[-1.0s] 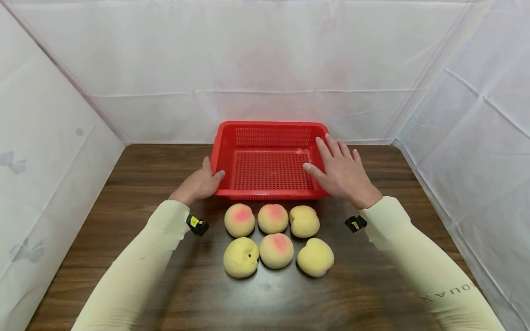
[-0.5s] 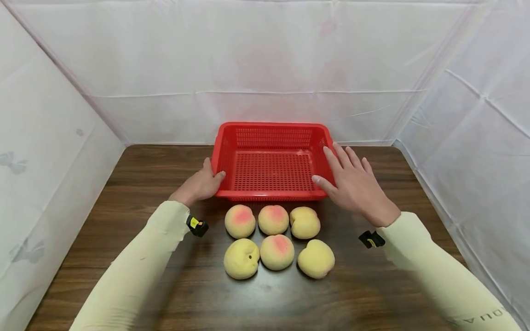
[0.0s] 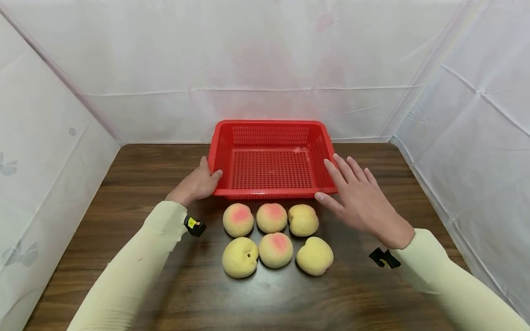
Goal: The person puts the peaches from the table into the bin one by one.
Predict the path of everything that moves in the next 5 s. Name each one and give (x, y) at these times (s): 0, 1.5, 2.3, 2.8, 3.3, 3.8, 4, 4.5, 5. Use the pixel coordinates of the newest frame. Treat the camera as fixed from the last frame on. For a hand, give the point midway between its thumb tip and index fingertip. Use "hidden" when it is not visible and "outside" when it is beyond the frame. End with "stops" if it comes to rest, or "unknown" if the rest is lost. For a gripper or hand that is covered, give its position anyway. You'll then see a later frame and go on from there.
yellow peach with pink blush: (315, 257) (315, 257) (313, 256) (312, 257) (314, 257) (316, 251) (316, 249) (314, 240) (312, 230)
right hand: (315, 178) (307, 246) (301, 258) (302, 259) (304, 261) (307, 254) (308, 251) (306, 242) (305, 236)

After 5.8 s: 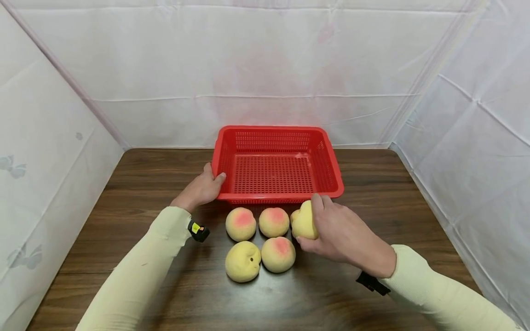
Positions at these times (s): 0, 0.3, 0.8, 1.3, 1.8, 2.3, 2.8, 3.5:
yellow peach with pink blush: (308, 222) (305, 215) (297, 201) (291, 190) (285, 184) (280, 178) (271, 170) (263, 159)
right hand: (301, 228) (298, 223) (291, 208) (287, 197) (281, 191) (275, 186) (266, 178) (257, 164)

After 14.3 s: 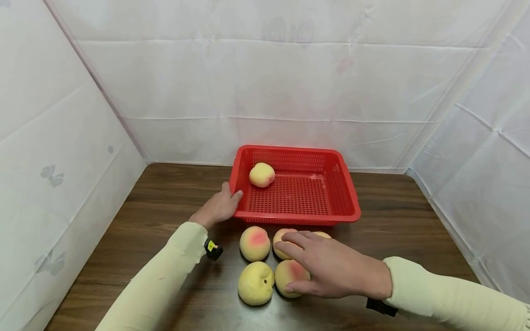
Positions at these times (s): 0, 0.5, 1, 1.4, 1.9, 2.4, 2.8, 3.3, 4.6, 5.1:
yellow peach with pink blush: (292, 279) (292, 279) (292, 279) (292, 280) (292, 281) (291, 281) (293, 281) (296, 283) (303, 266) (304, 253)
right hand: (273, 268) (275, 282) (273, 287) (276, 291) (275, 291) (276, 288) (278, 288) (281, 290) (294, 273) (293, 259)

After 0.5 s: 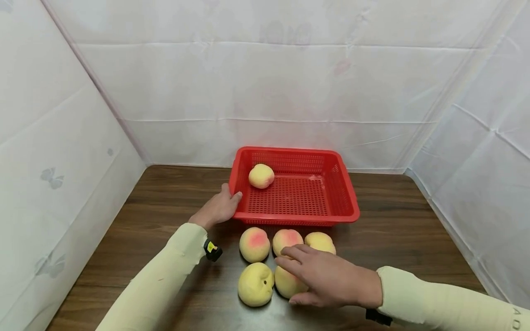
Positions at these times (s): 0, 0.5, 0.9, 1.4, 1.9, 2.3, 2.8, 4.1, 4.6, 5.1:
yellow peach with pink blush: (291, 279) (291, 280) (291, 280) (291, 282) (291, 282) (292, 282) (295, 283) (302, 266) (303, 253) (301, 239)
right hand: (275, 283) (273, 287) (276, 292) (275, 291) (275, 289) (278, 288) (280, 290) (293, 273) (292, 259) (289, 244)

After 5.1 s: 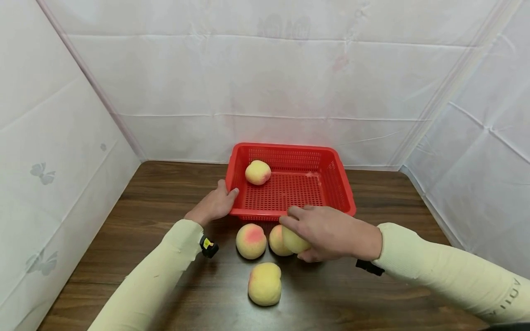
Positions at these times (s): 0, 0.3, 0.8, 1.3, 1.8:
yellow peach with pink blush: (298, 236) (297, 225) (296, 203) (297, 190) (295, 180)
right hand: (286, 241) (286, 231) (282, 207) (285, 195) (283, 185)

